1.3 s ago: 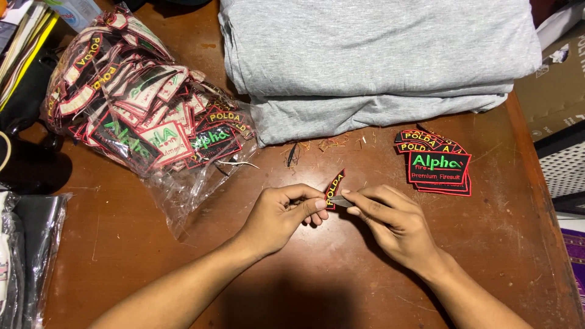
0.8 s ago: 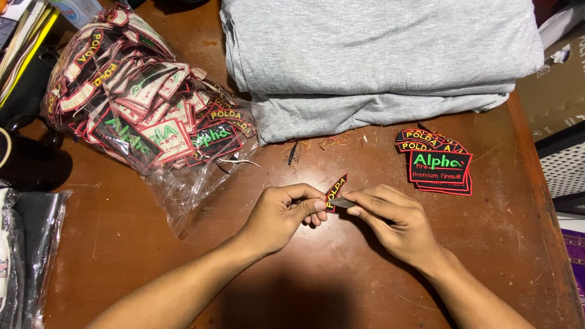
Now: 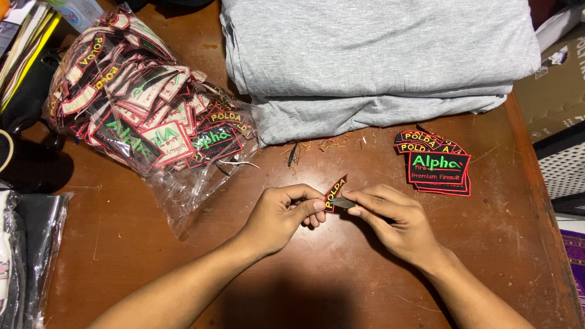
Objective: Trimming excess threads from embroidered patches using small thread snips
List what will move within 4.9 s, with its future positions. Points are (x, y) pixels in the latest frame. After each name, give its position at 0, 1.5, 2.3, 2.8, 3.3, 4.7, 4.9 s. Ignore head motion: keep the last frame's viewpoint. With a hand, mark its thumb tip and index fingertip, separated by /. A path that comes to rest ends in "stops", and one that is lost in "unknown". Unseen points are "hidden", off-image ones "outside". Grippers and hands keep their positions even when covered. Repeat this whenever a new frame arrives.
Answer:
curved black POLDA patch: (335, 193) (336, 195) (335, 199) (334, 200) (334, 200) (348, 205) (349, 213)
yellow-handled thread snips: (347, 204) (348, 205) (346, 208) (346, 209) (346, 208) (398, 192) (376, 218)
left hand: (323, 203)/(329, 206) (324, 204)/(328, 209) (324, 205)/(328, 211) (325, 207)/(327, 212) (324, 206)/(328, 212) (333, 212)/(336, 218) (334, 218)/(337, 224)
right hand: (352, 208)/(344, 195) (353, 209)/(345, 196) (350, 213)/(341, 201) (350, 212)/(340, 202) (351, 211)/(341, 201) (369, 190)/(361, 186) (336, 226)/(341, 214)

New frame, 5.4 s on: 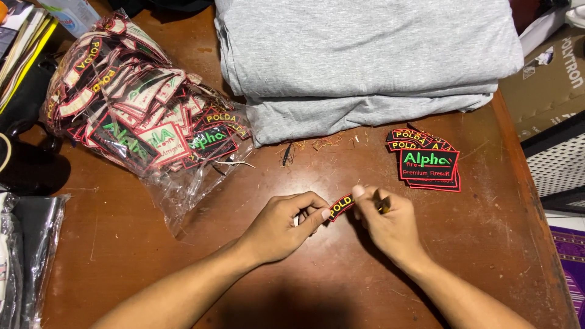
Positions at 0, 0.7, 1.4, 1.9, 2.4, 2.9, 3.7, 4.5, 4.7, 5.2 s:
curved black POLDA patch: (342, 206) (336, 209) (341, 201) (335, 207) (330, 211) (323, 183) stops
yellow-handled thread snips: (381, 204) (376, 208) (383, 201) (377, 207) (373, 211) (364, 200) (349, 199) (341, 199) stops
left hand: (326, 211)/(328, 218) (325, 210)/(327, 217) (314, 212)/(331, 210) (312, 208)/(326, 210) (313, 212)/(327, 212) (313, 190)/(316, 190) (315, 194)/(321, 195) (317, 196)/(323, 198) (316, 195)/(321, 199) (315, 194)/(323, 195)
right hand: (354, 192)/(356, 214) (344, 201)/(344, 207) (355, 190)/(354, 198) (349, 196)/(345, 205) (347, 200)/(342, 208) (343, 204)/(349, 174) (341, 208)/(340, 182) (338, 210)/(338, 184) (342, 212)/(336, 185) (337, 206)/(330, 185)

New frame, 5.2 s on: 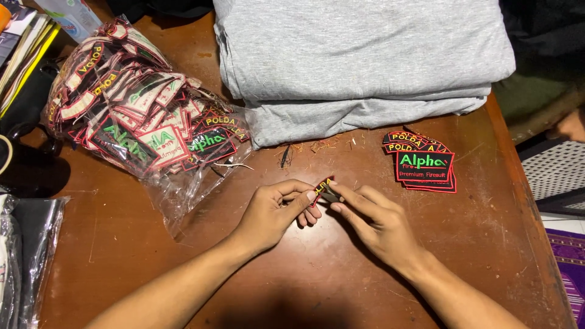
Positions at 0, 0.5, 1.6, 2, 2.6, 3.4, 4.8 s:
right hand: (335, 206)/(329, 186) (337, 206)/(330, 187) (351, 214)/(329, 198) (344, 209)/(328, 194) (338, 209)/(327, 193) (337, 209)/(326, 192) (339, 205)/(331, 189)

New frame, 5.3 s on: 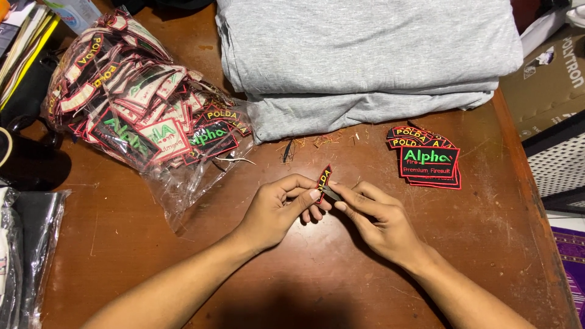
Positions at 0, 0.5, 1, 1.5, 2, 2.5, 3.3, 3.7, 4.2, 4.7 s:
yellow-handled thread snips: (338, 196) (336, 197) (336, 197) (337, 197) (338, 197) (338, 197) (353, 190) (344, 194) (343, 197) (346, 192)
right hand: (340, 203)/(331, 186) (338, 203)/(327, 186) (339, 204)/(330, 187) (339, 205)/(329, 187) (339, 206)/(331, 188) (340, 204)/(332, 187) (343, 198)/(344, 167) (338, 203)/(335, 174) (337, 206)/(333, 177) (344, 201)/(342, 174)

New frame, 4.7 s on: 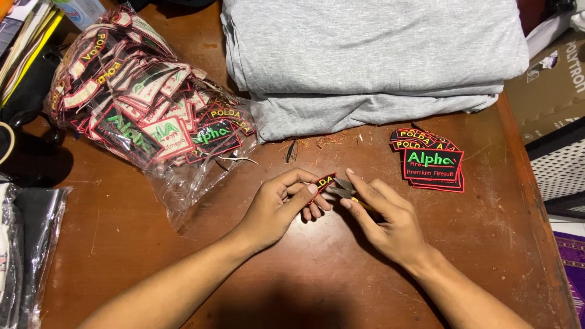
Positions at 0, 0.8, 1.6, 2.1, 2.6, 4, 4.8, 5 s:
curved black POLDA patch: (322, 183) (323, 192) (322, 193) (321, 198) (321, 197) (338, 188) (335, 211) (336, 209)
yellow-handled thread snips: (350, 194) (349, 196) (346, 196) (353, 191) (349, 197) (375, 196) (366, 207) (367, 206)
left hand: (316, 188)/(326, 185) (321, 195)/(325, 189) (321, 194)/(325, 192) (322, 197)/(331, 194) (320, 195)/(328, 194) (322, 193)/(323, 195) (325, 201)/(327, 201) (323, 196)/(326, 198)
right hand: (348, 203)/(346, 176) (344, 203)/(342, 175) (345, 204)/(341, 179) (350, 201)/(348, 174) (345, 206)/(344, 180) (355, 194)/(356, 198) (342, 209)/(341, 203) (343, 208)/(341, 203)

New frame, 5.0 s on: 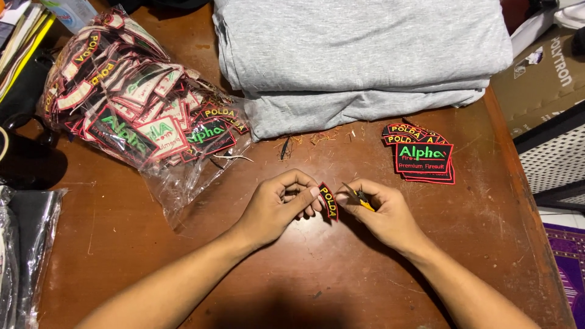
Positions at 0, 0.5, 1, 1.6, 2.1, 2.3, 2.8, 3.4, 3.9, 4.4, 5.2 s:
curved black POLDA patch: (329, 202) (327, 192) (349, 173) (394, 128) (416, 138) stops
yellow-handled thread snips: (360, 198) (364, 202) (388, 183) (426, 135) (365, 191) (366, 189) (367, 188) (365, 195) (360, 213) (389, 170) (383, 175)
rectangular black Alpha patch: hidden hidden hidden hidden hidden hidden hidden hidden (318, 215) (336, 175) (329, 181)
curved black POLDA patch: hidden hidden hidden hidden hidden hidden hidden (289, 188) (291, 180) (292, 174) hidden
left hand: (317, 190)/(320, 192) (314, 187)/(315, 186) (316, 189)/(318, 187) (310, 215)/(313, 211) (249, 153)/(254, 136) (214, 150)/(214, 132) (203, 149)/(208, 125) (268, 175)/(280, 171) (308, 196)/(317, 192) (289, 176)/(294, 157) (295, 180)/(295, 164)
right hand: (337, 201)/(334, 196) (334, 208)/(335, 201) (364, 174)/(365, 173) (425, 135)/(421, 118) (363, 185)/(357, 177) (364, 185)/(359, 175) (363, 181)/(358, 174) (360, 186)/(356, 180) (339, 205)/(336, 202) (370, 166)/(364, 173) (366, 171)/(361, 175)

